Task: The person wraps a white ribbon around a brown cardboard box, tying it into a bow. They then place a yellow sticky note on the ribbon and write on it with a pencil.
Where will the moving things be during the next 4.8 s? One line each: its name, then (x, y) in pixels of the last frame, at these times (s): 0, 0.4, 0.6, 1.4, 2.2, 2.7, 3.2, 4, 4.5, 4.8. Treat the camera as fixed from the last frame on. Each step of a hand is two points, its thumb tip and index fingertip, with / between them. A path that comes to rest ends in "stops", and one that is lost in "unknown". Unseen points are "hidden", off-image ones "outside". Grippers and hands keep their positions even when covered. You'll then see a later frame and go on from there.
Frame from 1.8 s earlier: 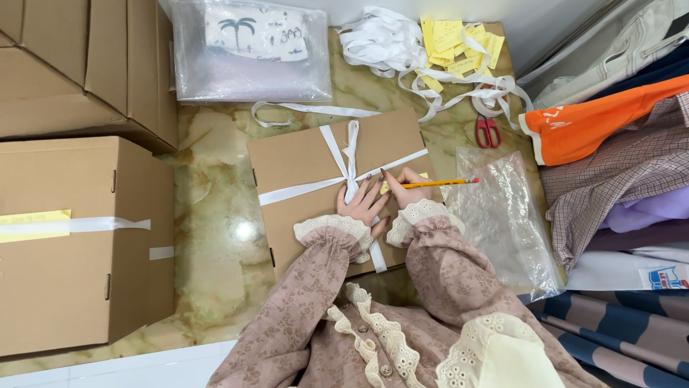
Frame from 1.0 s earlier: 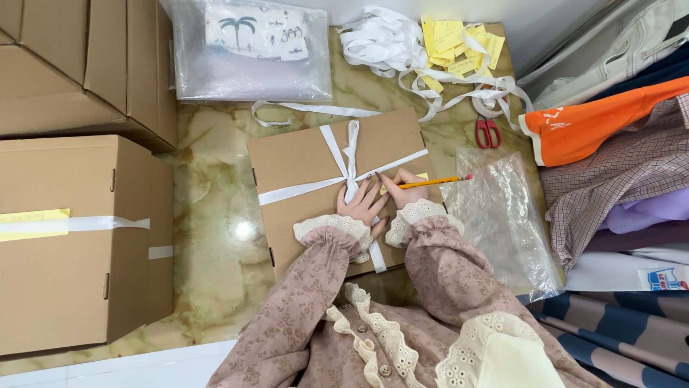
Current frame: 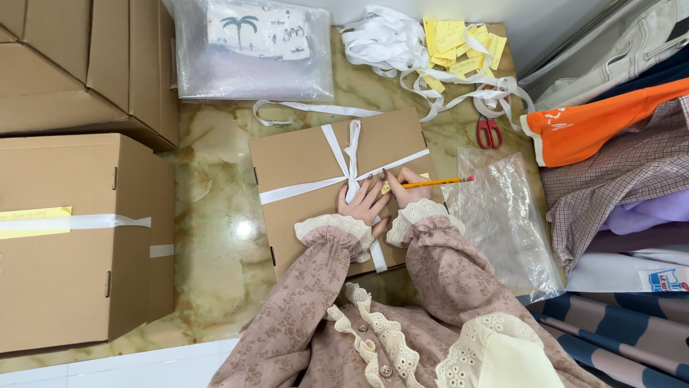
right hand: (387, 174)/(397, 189) (388, 174)/(398, 188) (390, 173)/(399, 188) (389, 175)/(400, 189) (388, 174)/(401, 190) (395, 171)/(404, 188) (394, 170)/(405, 190) (397, 173)/(407, 190) stops

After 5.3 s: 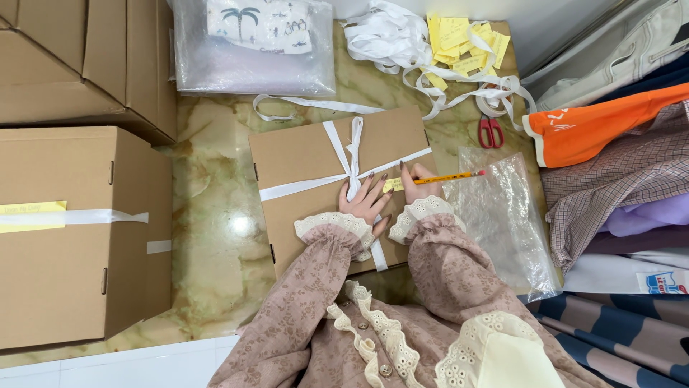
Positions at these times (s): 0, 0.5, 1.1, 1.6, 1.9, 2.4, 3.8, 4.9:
yellow pencil: (447, 177) (472, 169) (464, 148) (450, 143) stops
yellow sticky note: (396, 184) (396, 184) (396, 184) (396, 184) (412, 176) (409, 181) (383, 144) (382, 161)
left hand: (387, 217)/(390, 194) (388, 216)/(391, 193) (390, 216)/(393, 193) (389, 217)/(393, 192) (390, 215)/(394, 192) (390, 215)/(394, 191) (369, 177)/(361, 172) (369, 172)/(365, 160)
right hand: (401, 167)/(410, 187) (418, 157)/(422, 173) (441, 168)/(447, 176) (443, 163)/(448, 155) (427, 186)/(429, 170) (425, 188)/(424, 178) (404, 145)/(400, 141) (400, 159)/(397, 154)

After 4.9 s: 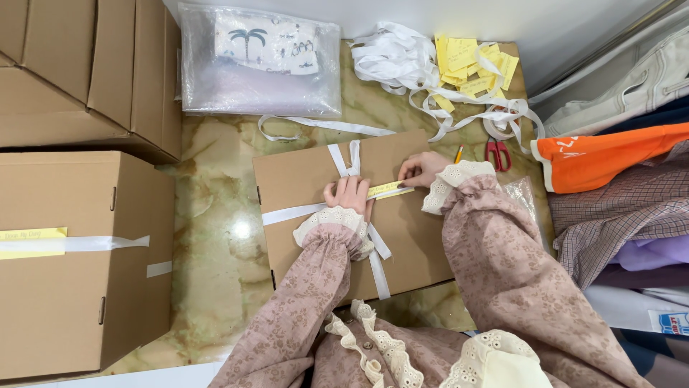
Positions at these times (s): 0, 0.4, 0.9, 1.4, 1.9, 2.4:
brown cardboard box tied with white ribbon: (352, 214) (352, 214) (352, 214) (352, 214) (360, 222) (357, 228)
left hand: (372, 199)/(368, 188) (373, 203)/(369, 193) (320, 218)/(295, 188) (297, 287)/(277, 272) (299, 316)/(274, 283) (249, 341)/(244, 305)
right hand: (404, 185)/(401, 180) (404, 185)/(402, 179) (450, 206)/(461, 188) (426, 240)/(441, 230) (434, 255)/(451, 239) (465, 273)/(463, 251)

